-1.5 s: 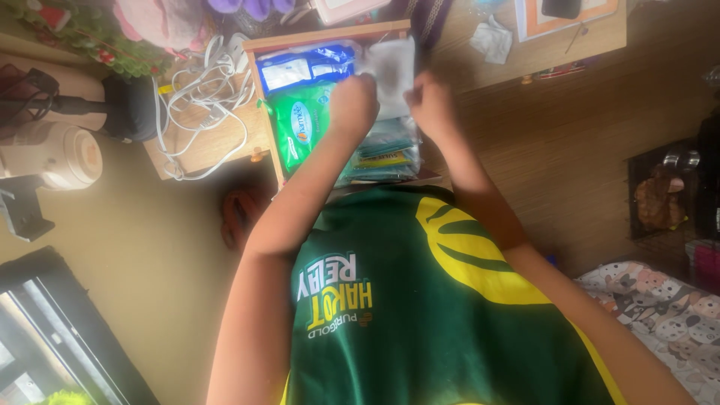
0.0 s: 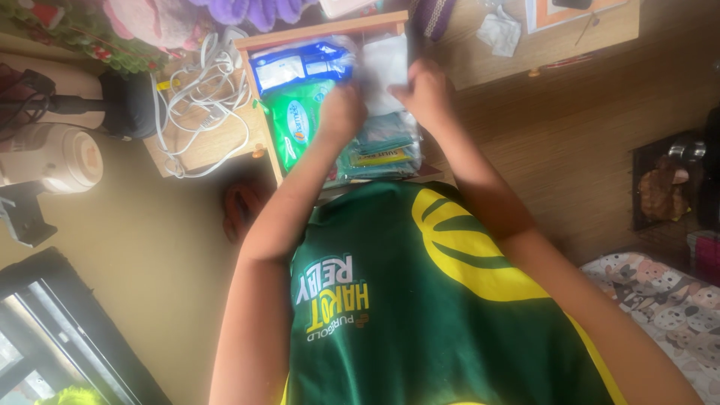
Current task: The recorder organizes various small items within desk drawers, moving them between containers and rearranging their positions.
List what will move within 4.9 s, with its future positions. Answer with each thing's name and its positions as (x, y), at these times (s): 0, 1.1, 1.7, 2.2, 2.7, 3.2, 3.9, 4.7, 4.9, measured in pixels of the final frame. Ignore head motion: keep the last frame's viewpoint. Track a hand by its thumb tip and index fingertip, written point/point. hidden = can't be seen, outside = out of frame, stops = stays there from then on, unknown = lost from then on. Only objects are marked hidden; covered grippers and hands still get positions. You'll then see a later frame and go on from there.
white soft packet: (385, 74) (378, 72) (380, 68) (387, 71) (387, 71) (388, 77) (378, 72) (389, 75) (402, 93)
stack of teal and yellow sachets: (380, 147) (380, 147) (380, 147) (397, 132) (398, 135) (402, 140) (389, 145) (389, 145) (397, 147)
left hand: (360, 99)/(359, 92) (361, 108)/(363, 95) (361, 98)/(360, 94) (386, 153)/(380, 106) (374, 173)/(378, 117) (388, 155)/(378, 116) (360, 99)/(363, 56) (363, 98)/(373, 59) (345, 136)/(344, 131)
right hand: (393, 86)/(413, 73) (395, 110)/(381, 90) (400, 88)/(390, 67) (420, 149)/(408, 99) (433, 134)/(431, 132) (405, 77)/(409, 72) (391, 101)/(382, 55) (410, 89)/(413, 50) (412, 167)/(407, 139)

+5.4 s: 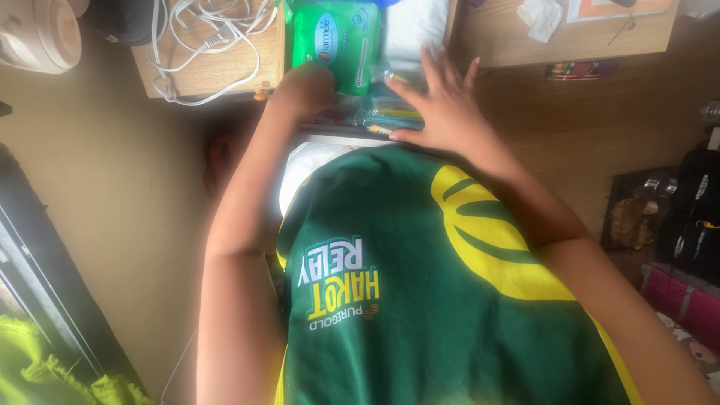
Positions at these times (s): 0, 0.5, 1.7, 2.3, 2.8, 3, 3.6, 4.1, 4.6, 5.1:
stack of teal and yellow sachets: (389, 109) (384, 95) (398, 119) (410, 113) (424, 82) stops
light blue plastic pack: hidden hidden hidden hidden outside outside outside (417, 20) (418, 32) (427, 13)
left hand: (334, 96)/(326, 101) (334, 125)/(332, 126) (368, 145)/(364, 143) (351, 110)/(353, 80) (352, 110)/(349, 75) (343, 93)/(348, 79) (389, 57)/(381, 40) (412, 52)/outside (408, 59)/outside (405, 68)/(400, 0)
right hand: (393, 138)/(387, 83) (398, 107)/(391, 83) (400, 134)/(390, 106) (446, 71)/(435, 69) outside outside (500, 27)/(510, 22) (440, 56)/outside (432, 70)/outside (427, 60)/outside

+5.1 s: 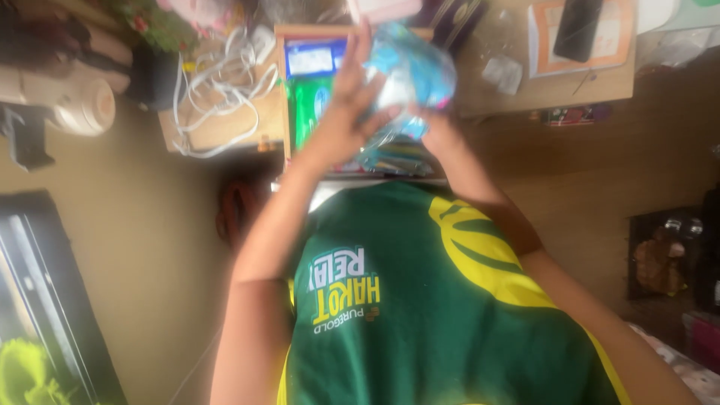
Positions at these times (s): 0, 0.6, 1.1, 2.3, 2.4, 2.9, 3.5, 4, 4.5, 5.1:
light blue plastic pack: (407, 81) (388, 151) (400, 69) (429, 60) (488, 50) (480, 68) stops
green Charmee pack: (312, 109) (312, 109) (312, 109) (312, 109) (312, 109) (334, 96) (340, 98) (329, 116) (342, 111) (353, 118)
stack of white pads: hidden hidden hidden hidden hidden hidden hidden (347, 114) (347, 114) (359, 123)
left hand: (396, 121)/(388, 72) (368, 158)/(373, 122) (325, 136)/(323, 103) (319, 118)/(318, 100) (312, 128)/(308, 114) (317, 107)/(298, 102) (340, 127)/(336, 122) (305, 103)/(302, 94) (335, 128)/(340, 95) (343, 141)/(357, 96)
right hand: (414, 114)/(419, 51) (401, 154)/(367, 77) (417, 64)/(418, 42) (440, 59)/(471, 29) (504, 33)/(541, 24) (492, 60)/(498, 68) (357, 131)/(351, 107) (359, 149)/(351, 145) (383, 135)/(373, 134) (383, 137)/(373, 138)

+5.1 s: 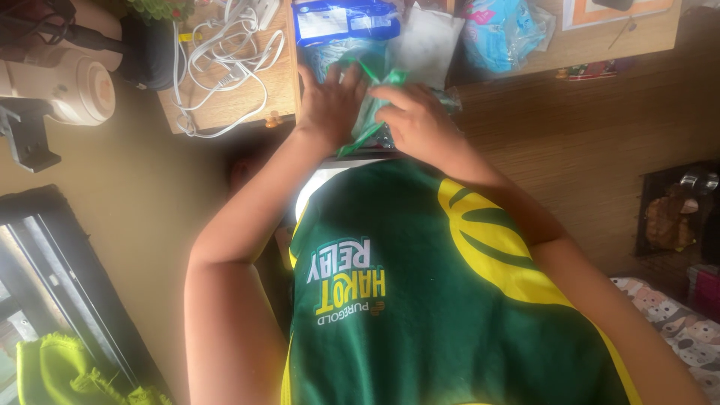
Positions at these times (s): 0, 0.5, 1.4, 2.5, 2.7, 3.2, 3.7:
green Charmee pack: (369, 107) (376, 83) (391, 84) (356, 93) (359, 95) (346, 98) (357, 89)
stack of white pads: (367, 104) (370, 82) (361, 78) (321, 99) (322, 96) (312, 77) (314, 69)
left hand: (349, 123)/(363, 74) (350, 115)/(370, 57) (349, 113)/(346, 43) (316, 125)/(324, 57) (316, 105)/(319, 66) (304, 90)/(310, 49) (306, 83)/(316, 32)
right hand: (393, 119)/(383, 121) (391, 125)/(377, 119) (398, 114)/(390, 112) (411, 35)/(406, 28) (381, 53)/(363, 30) (366, 102)/(354, 99) (379, 71)/(381, 65)

